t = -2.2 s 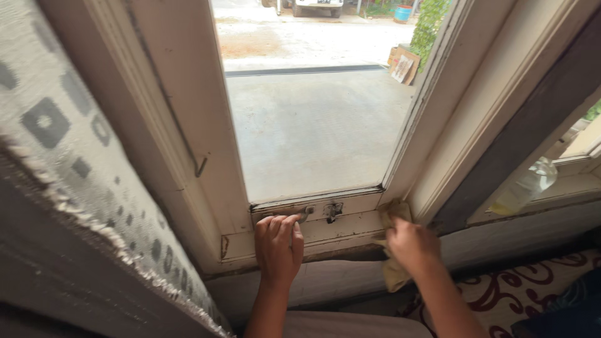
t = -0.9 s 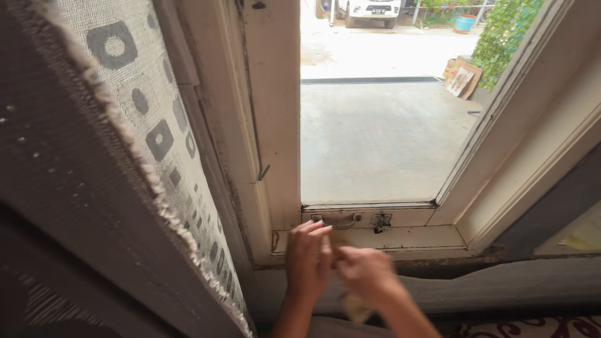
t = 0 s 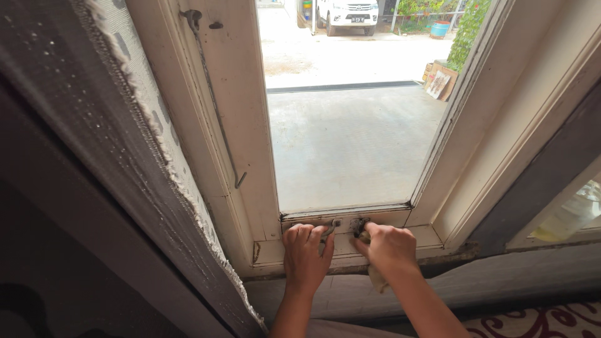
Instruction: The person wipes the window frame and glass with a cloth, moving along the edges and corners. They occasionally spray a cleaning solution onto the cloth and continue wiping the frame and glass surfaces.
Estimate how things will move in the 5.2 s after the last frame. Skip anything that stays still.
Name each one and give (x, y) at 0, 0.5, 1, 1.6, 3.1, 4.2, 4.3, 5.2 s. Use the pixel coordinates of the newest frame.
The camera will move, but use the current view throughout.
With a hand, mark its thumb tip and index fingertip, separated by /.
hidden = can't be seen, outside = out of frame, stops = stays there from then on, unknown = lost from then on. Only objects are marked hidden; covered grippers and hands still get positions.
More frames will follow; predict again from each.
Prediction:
beige cleaning cloth: (376, 275) (379, 256) (354, 224) (371, 218) (404, 204) (357, 182) (345, 181) (362, 171)
white-framed window sash with handle: (352, 108) (351, 92) (336, 73) (328, 74) (333, 67) (336, 71) stops
left hand: (333, 236)/(324, 228) (329, 221)/(321, 216) (313, 187)/(309, 184) (300, 177)/(302, 182) (312, 174)/(308, 185) (314, 185)/(310, 184) stops
right hand: (355, 239)/(368, 236) (367, 220)/(378, 214) (367, 226)/(359, 221) (388, 223)/(370, 221) (418, 212)/(411, 209) (363, 183)/(373, 170) (350, 187)/(357, 172) (367, 174)/(369, 171)

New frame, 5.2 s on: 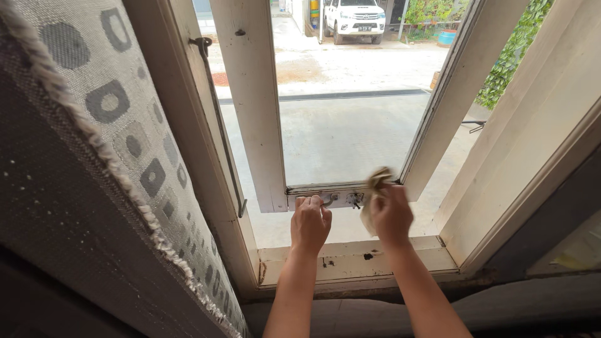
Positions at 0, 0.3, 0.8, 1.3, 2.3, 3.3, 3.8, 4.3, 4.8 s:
beige cleaning cloth: (375, 191) (362, 203) (390, 210) (357, 192) (380, 275) (374, 272) (397, 282) (510, 176) (459, 250)
white-framed window sash with handle: (349, 92) (349, 91) (352, 91) (348, 92) (368, 126) (368, 131) stops
left hand: (322, 208)/(321, 205) (322, 207)/(320, 205) (322, 208)/(321, 204) (321, 209)/(318, 205) (338, 242)/(332, 244) (337, 255)/(332, 258) (335, 258)/(331, 258) (402, 268)/(400, 253) (448, 259)/(446, 237)
right hand: (380, 194)/(382, 191) (369, 204)/(369, 195) (404, 195)/(403, 198) (375, 198)/(375, 188) (381, 258)/(392, 255) (375, 255)/(379, 252) (390, 242)/(396, 245) (498, 211)/(508, 191) (454, 275)/(448, 254)

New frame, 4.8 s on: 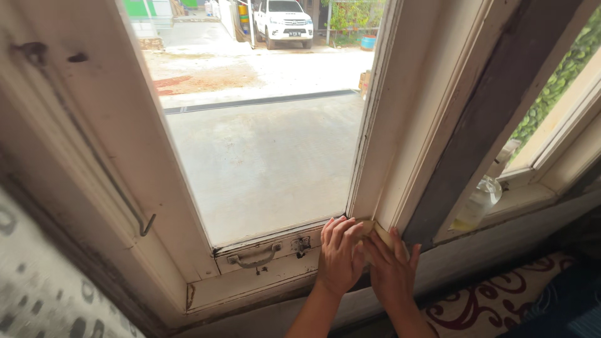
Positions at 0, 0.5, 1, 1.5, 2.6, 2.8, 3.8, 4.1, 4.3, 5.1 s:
beige cleaning cloth: (377, 232) (416, 197) (405, 210) (402, 216) (399, 258) (416, 262) (332, 278) (385, 261) (349, 270) (302, 289)
left hand: (362, 243)/(359, 223) (359, 240)/(358, 221) (361, 240)/(358, 223) (361, 241)/(358, 223) (339, 289)/(340, 276) (343, 311)/(342, 302) (315, 309)/(316, 300) (313, 309)/(314, 301) (303, 307)/(303, 299) (215, 328)/(218, 322)
right hand: (376, 256)/(369, 238) (391, 216)/(406, 201) (394, 225)/(401, 214) (391, 228)/(398, 218) (396, 267)/(400, 254) (410, 269)/(417, 262) (333, 290)/(337, 281) (380, 267)/(386, 256) (351, 274)/(354, 262) (302, 298)/(300, 286)

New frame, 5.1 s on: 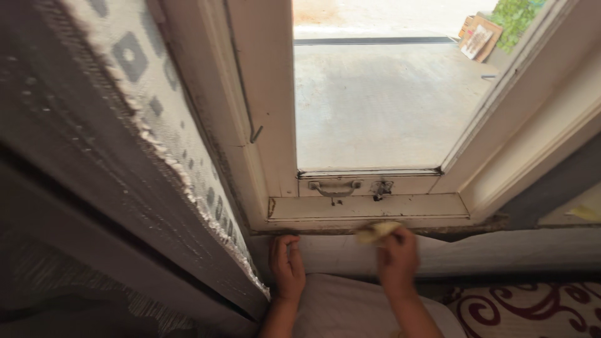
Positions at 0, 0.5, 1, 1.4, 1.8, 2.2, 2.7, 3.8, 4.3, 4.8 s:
beige cleaning cloth: (377, 232) (266, 223) (301, 229) (261, 209) (240, 158) (267, 229) (337, 226) (362, 205) (388, 209) (387, 206)
left hand: (293, 244)/(296, 239) (256, 249)/(259, 241) (243, 249)/(248, 241) (246, 249)/(247, 236) (247, 246)/(249, 232) (240, 248)/(247, 237) (252, 246)/(257, 236) (285, 235)/(283, 223) (328, 215)/(323, 219) (338, 200)/(325, 211)
right hand: (376, 240)/(377, 228) (279, 245)/(265, 231) (301, 245)/(289, 234) (264, 221)/(251, 217) (253, 189)/(225, 174) (260, 249)/(248, 237) (348, 241)/(337, 229) (383, 224)/(369, 208) (401, 217)/(394, 203) (402, 216)/(392, 206)

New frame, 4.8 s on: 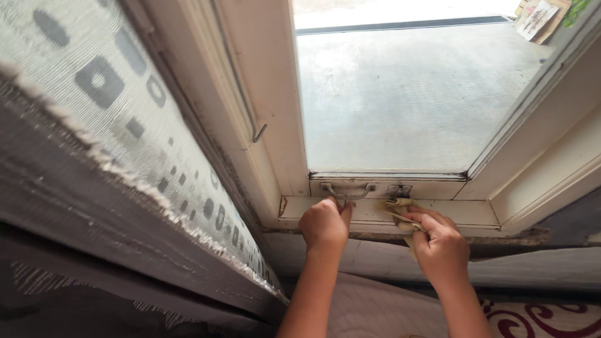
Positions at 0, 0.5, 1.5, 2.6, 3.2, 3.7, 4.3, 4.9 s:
beige cleaning cloth: (403, 214) (404, 216) (319, 194) (283, 201) (279, 200) (288, 202) (282, 208) (339, 254)
left hand: (352, 204)/(337, 214) (330, 213)/(318, 216) (289, 237)/(282, 219) (276, 242)/(274, 223) (274, 239)/(272, 219) (272, 241)/(269, 220) (270, 240)/(269, 220) (309, 260)/(304, 231)
right hand: (419, 226)/(408, 214) (422, 228)/(411, 216) (329, 220)/(318, 201) (294, 220)/(281, 215) (291, 217)/(282, 211) (301, 216)/(285, 206) (290, 227)/(281, 214) (346, 231)/(337, 210)

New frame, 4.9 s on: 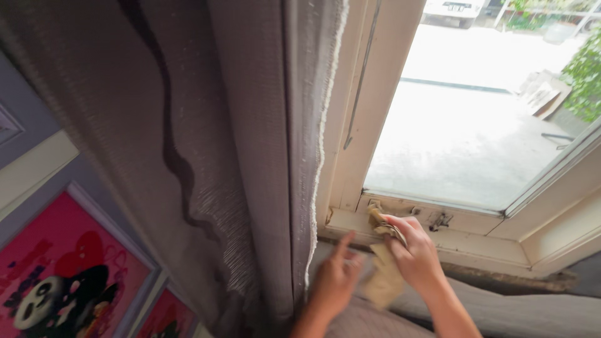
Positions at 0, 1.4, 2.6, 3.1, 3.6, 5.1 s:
beige cleaning cloth: (382, 258) (488, 268) (305, 259) (307, 257) (328, 256) (593, 308)
clear spray bottle with white nozzle: hidden outside (368, 283) (369, 286) (381, 283) outside
left hand: (356, 260)/(350, 234) (486, 287)/(484, 252) (302, 269)/(299, 256) (307, 268)/(301, 252) (327, 266)/(321, 248) (587, 321)/(585, 296)
right hand: (391, 238)/(383, 219) outside (347, 256)/(349, 250) (350, 260)/(351, 254) (369, 262)/(369, 248) outside

